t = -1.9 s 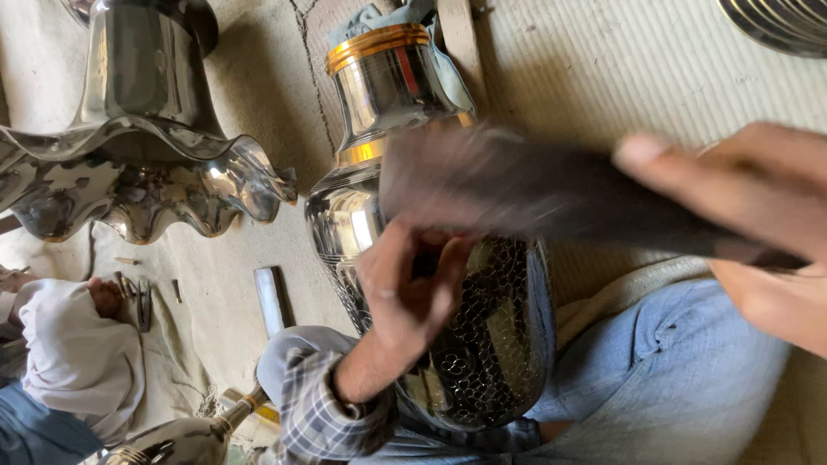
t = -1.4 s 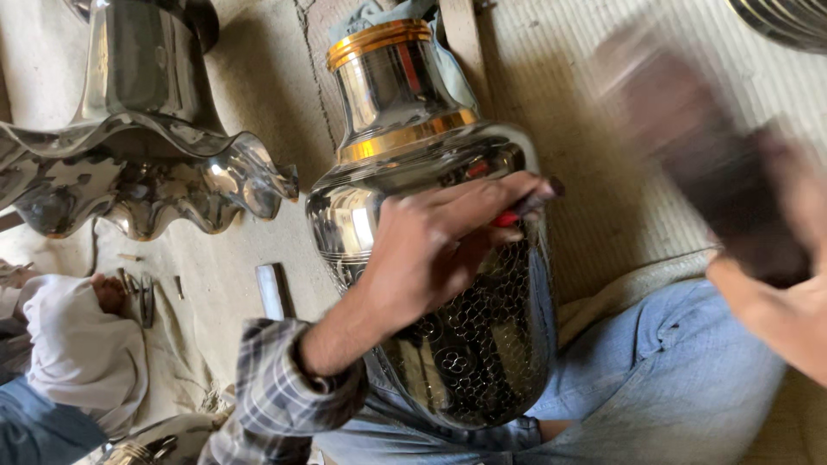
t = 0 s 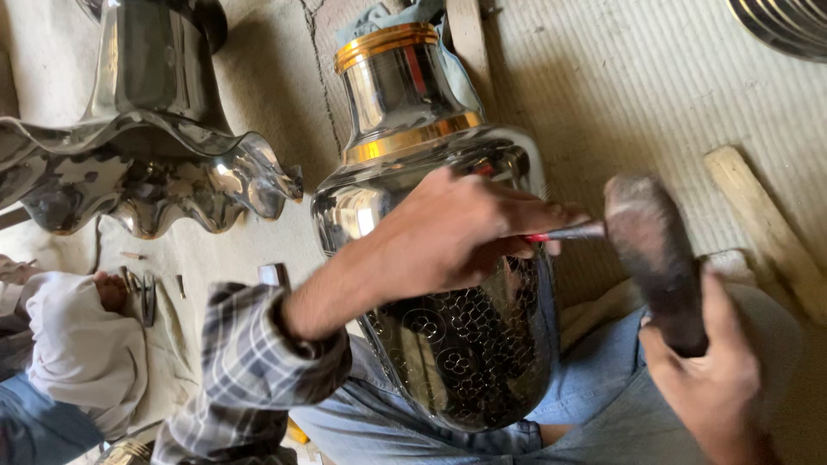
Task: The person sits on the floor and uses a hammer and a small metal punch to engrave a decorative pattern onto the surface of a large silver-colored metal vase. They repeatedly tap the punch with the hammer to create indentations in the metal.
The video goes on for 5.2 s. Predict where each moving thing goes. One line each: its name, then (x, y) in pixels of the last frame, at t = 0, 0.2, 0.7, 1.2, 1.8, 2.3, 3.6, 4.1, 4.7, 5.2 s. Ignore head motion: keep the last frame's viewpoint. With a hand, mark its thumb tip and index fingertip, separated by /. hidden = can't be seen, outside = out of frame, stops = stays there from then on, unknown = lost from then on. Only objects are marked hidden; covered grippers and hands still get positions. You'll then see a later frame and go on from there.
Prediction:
dark wooden mallet stick: (659, 265) (645, 243) (825, 176) (696, 162) (690, 231) (672, 238) (641, 146) (657, 143) (796, 296) (774, 185)
small metal punch with red band: (566, 232) (550, 212) (459, 206) (523, 195) (551, 190) (558, 206) (406, 229) (479, 199) (566, 218) (549, 207)
left hand: (525, 235)/(575, 223) (497, 219)/(539, 205) (477, 218)/(452, 193) (503, 206)/(528, 170) (515, 217)/(545, 172) (508, 225)/(542, 207) (453, 241)/(396, 219) (481, 216)/(469, 174) (520, 246)/(581, 205) (497, 226)/(541, 190)
right hand: (649, 324)/(709, 264) (666, 306)/(698, 236) (727, 238)/(736, 163) (748, 251)/(740, 170) (675, 308)/(735, 220) (689, 312)/(733, 232) (725, 212)/(664, 201) (752, 240)/(712, 134) (694, 303)/(750, 289) (696, 291)/(762, 216)

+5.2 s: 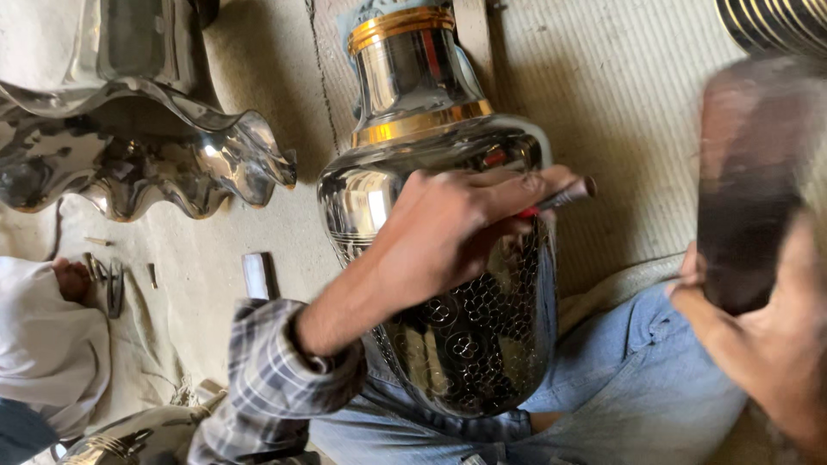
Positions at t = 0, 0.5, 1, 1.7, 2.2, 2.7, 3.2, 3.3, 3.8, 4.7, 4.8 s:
dark wooden mallet stick: (752, 187) (604, 187) (561, 176) (664, 115) (673, 200) (780, 203) (586, 175) (601, 121) (558, 210) (766, 141) (630, 172)
small metal punch with red band: (556, 199) (467, 211) (411, 218) (495, 189) (535, 193) (550, 208) (471, 214) (456, 210) (483, 204) (531, 194) (495, 202)
left hand: (503, 215)/(550, 182) (469, 222)/(472, 192) (443, 232)/(409, 209) (495, 207)/(494, 167) (512, 209)/(540, 170) (483, 222)/(551, 187) (464, 217)/(465, 183) (461, 224)/(455, 192) (455, 250)/(426, 227) (502, 207)/(534, 169) (499, 205)/(499, 168)
right hand: (679, 281)/(740, 214) (702, 209)/(665, 121) (718, 188)/(643, 157) (737, 218)/(688, 135) (719, 269)/(735, 188) (691, 271)/(718, 253) (704, 213)/(676, 134) (682, 202)/(658, 114) (703, 178)/(587, 148) (735, 248)/(734, 168) (731, 228)/(705, 145)

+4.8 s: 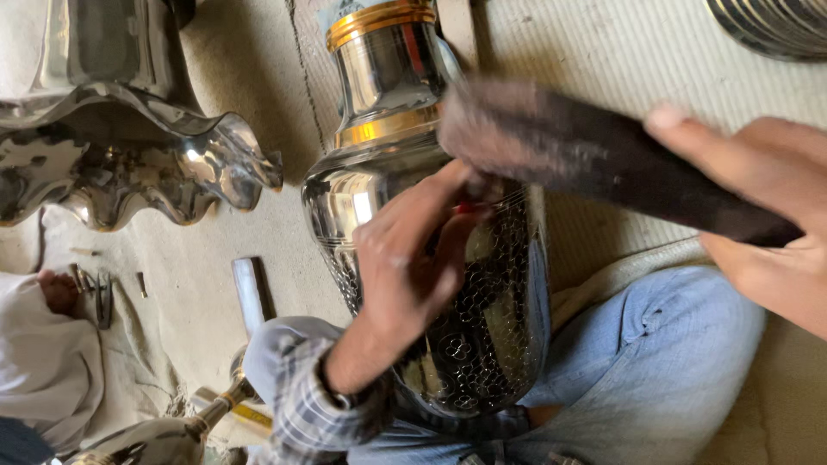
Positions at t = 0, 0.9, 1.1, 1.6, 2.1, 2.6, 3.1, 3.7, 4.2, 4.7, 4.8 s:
dark wooden mallet stick: (607, 158) (614, 161) (658, 158) (786, 258) (775, 331) (746, 314) (783, 360) (743, 265) (651, 283) (736, 263) (644, 238)
small metal punch with red band: (470, 194) (476, 195) (506, 175) (364, 187) (421, 175) (522, 180) (532, 198) (540, 220) (545, 252) (532, 228) (530, 220)
left hand: (476, 197)/(472, 160) (480, 198)/(473, 175) (498, 189)/(507, 156) (392, 194)/(384, 163) (438, 216)/(421, 147) (495, 203)/(532, 153) (492, 205)/(561, 174) (483, 216)/(561, 207) (503, 256)/(577, 250) (475, 227)/(548, 218) (474, 221)/(541, 209)
right hand: (707, 211)/(679, 128) (725, 214)/(714, 147) (709, 224)/(721, 140) (705, 303)/(765, 279) (656, 373)/(699, 355) (632, 354)/(680, 330) (700, 336)/outside (630, 319)/(729, 260) (613, 322)/(678, 303) (633, 310)/(720, 256) (644, 304)/(717, 246)

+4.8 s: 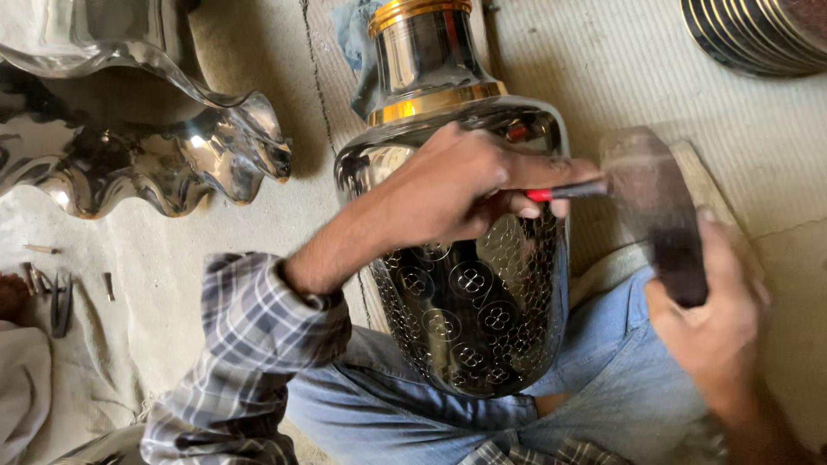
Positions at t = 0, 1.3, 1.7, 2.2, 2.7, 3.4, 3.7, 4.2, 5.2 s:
dark wooden mallet stick: (656, 213) (708, 92) (668, 186) (705, 254) (672, 203) (550, 143) (551, 129) (797, 164) (662, 208)
small metal punch with red band: (566, 191) (507, 155) (555, 182) (570, 228) (546, 192) (445, 193) (432, 187) (502, 164) (545, 212)
left hand: (508, 197)/(580, 177) (502, 175)/(504, 127) (511, 189)/(568, 167) (522, 231)/(596, 214) (477, 200)/(544, 186) (456, 203)/(419, 158) (457, 203)/(412, 157) (495, 188)/(494, 147) (494, 216)/(554, 200)
right hand: (656, 274)/(724, 214) (744, 152)/(742, 66) (688, 259)/(748, 188) (625, 306)/(718, 253) (661, 268)/(725, 193) (681, 150)/(599, 87) (700, 154)/(591, 103) (703, 228)/(711, 133) (664, 271)/(727, 197)

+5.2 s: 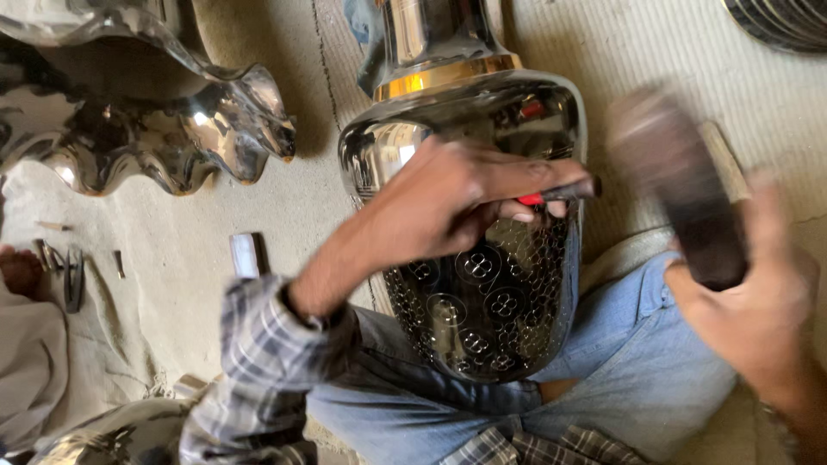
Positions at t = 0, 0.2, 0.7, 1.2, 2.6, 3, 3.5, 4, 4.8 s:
dark wooden mallet stick: (682, 191) (683, 147) (624, 72) (532, 141) (761, 151) (664, 104) (525, 161) (514, 170) (687, 139)
small metal punch with red band: (558, 194) (517, 176) (461, 164) (442, 199) (558, 200) (487, 178) (444, 219) (474, 208) (528, 190)
left hand: (504, 197)/(568, 181) (491, 176)/(530, 146) (479, 189)/(452, 140) (456, 200)/(416, 167) (490, 215)/(567, 186) (485, 194)/(482, 157) (461, 216)/(443, 185) (451, 218)/(411, 200) (507, 203)/(530, 168)
right hand: (679, 258)/(754, 180) (699, 234)/(721, 172) (716, 163)/(650, 76) (678, 137)/(556, 59) (682, 258)/(738, 162) (701, 204)/(673, 96) (707, 146)/(564, 89) (724, 158)/(540, 134) (707, 234)/(734, 109)

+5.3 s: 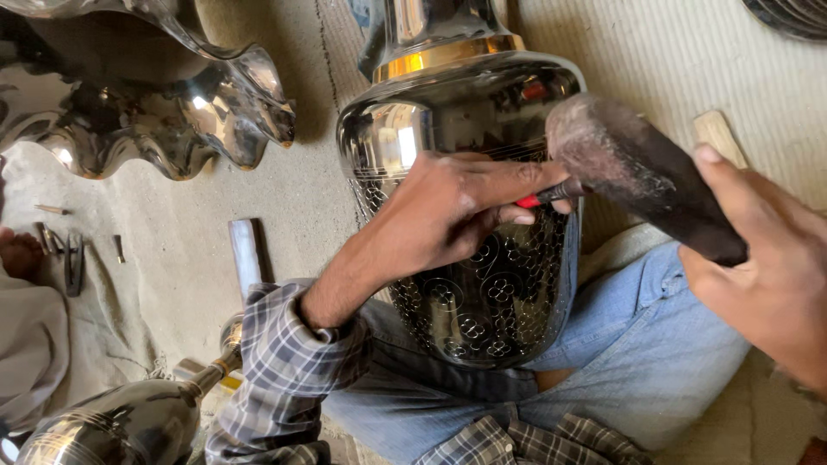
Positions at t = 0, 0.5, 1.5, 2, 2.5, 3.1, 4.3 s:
dark wooden mallet stick: (646, 177) (594, 102) (522, 134) (613, 96) (671, 171) (577, 129) (583, 122)
small metal punch with red band: (549, 195) (467, 178) (441, 195) (493, 174) (552, 198) (465, 197) (468, 197)
left hand: (489, 219)/(553, 171) (471, 195)/(459, 152) (456, 206)/(416, 180) (487, 191)/(487, 151) (499, 210)/(560, 181) (468, 205)/(459, 171) (477, 206)/(471, 179)
right hand: (688, 238)/(722, 177) (678, 183)/(640, 82) (683, 166)/(555, 106) (698, 202)/(641, 95) (679, 252)/(709, 168) (682, 182)/(622, 99) (737, 192)/(642, 119)

